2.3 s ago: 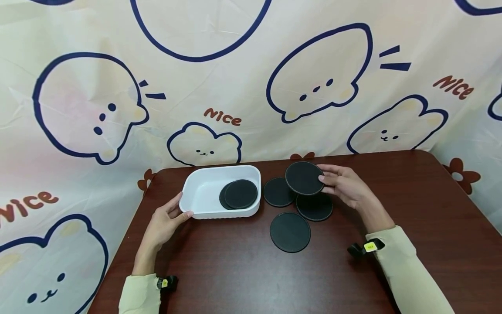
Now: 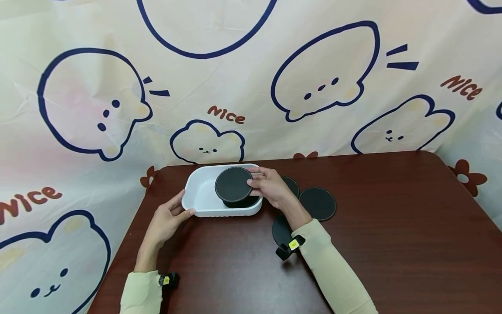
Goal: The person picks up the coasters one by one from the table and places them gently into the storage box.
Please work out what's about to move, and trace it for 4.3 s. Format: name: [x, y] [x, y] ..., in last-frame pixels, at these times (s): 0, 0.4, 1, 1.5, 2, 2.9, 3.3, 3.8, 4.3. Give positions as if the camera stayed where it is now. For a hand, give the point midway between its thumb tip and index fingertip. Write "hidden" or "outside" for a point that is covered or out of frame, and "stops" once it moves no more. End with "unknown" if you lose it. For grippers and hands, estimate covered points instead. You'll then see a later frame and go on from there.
black round coaster: [234, 184] [236, 185] [239, 187] [244, 193] stops
right hand: [242, 175] [243, 175] [241, 176] [246, 172] [266, 173] [301, 174] [316, 174] [327, 176] [326, 178]

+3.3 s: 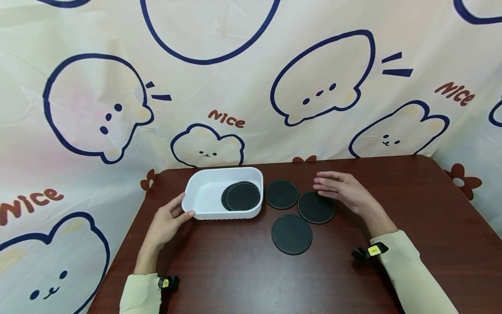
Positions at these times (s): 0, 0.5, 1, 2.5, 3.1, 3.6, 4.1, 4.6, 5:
black round coaster: [316, 207] [316, 207] [316, 207] [316, 207] [317, 206] [321, 200] [322, 194] [320, 189] [318, 188]
right hand: [314, 177] [326, 179] [324, 180] [314, 200] [314, 196] [321, 190] [325, 185] [326, 181] [325, 180]

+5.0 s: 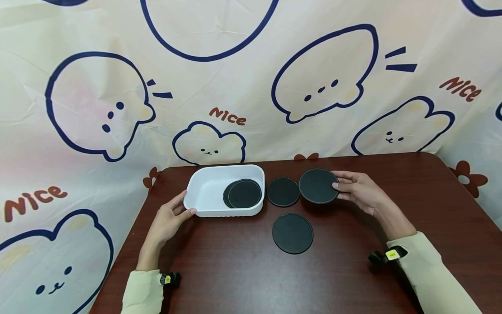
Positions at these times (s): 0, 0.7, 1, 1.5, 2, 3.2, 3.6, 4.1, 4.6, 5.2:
black round coaster: [319, 186] [314, 177] [307, 176] [293, 177] [278, 177] [248, 181] [239, 183] [239, 185] [242, 187] [244, 189]
right hand: [327, 178] [322, 170] [314, 169] [300, 170] [286, 169] [256, 174] [249, 174] [246, 176] stops

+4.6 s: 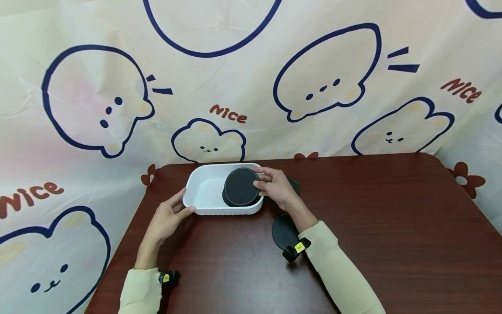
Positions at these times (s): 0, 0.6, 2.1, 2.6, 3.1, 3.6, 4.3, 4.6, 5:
right hand: [248, 175] [245, 177] [268, 175] [284, 181] [295, 191] [303, 200] [291, 217] [291, 224] [290, 225]

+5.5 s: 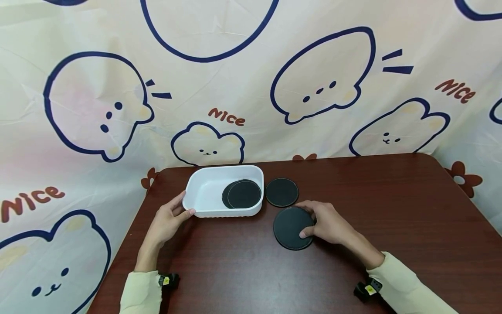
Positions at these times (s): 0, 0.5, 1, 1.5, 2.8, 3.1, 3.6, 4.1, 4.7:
black round coaster: [294, 228] [295, 223] [298, 211] [298, 198] [277, 188] [266, 185] [247, 186] [234, 186] [239, 186]
right hand: [292, 220] [296, 212] [303, 201] [305, 191] [285, 180] [274, 179] [256, 179] [243, 179] [246, 178]

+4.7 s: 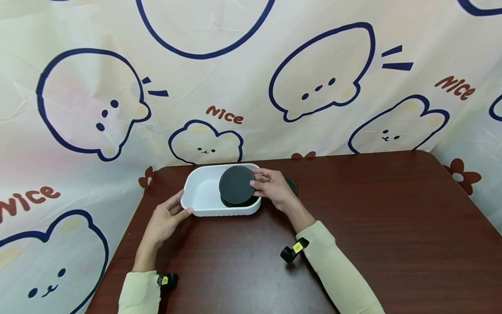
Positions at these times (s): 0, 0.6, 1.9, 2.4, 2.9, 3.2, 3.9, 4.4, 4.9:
right hand: [245, 177] [244, 178] [272, 173] [286, 176] [288, 178] [286, 178] [280, 178] [275, 183] [281, 183]

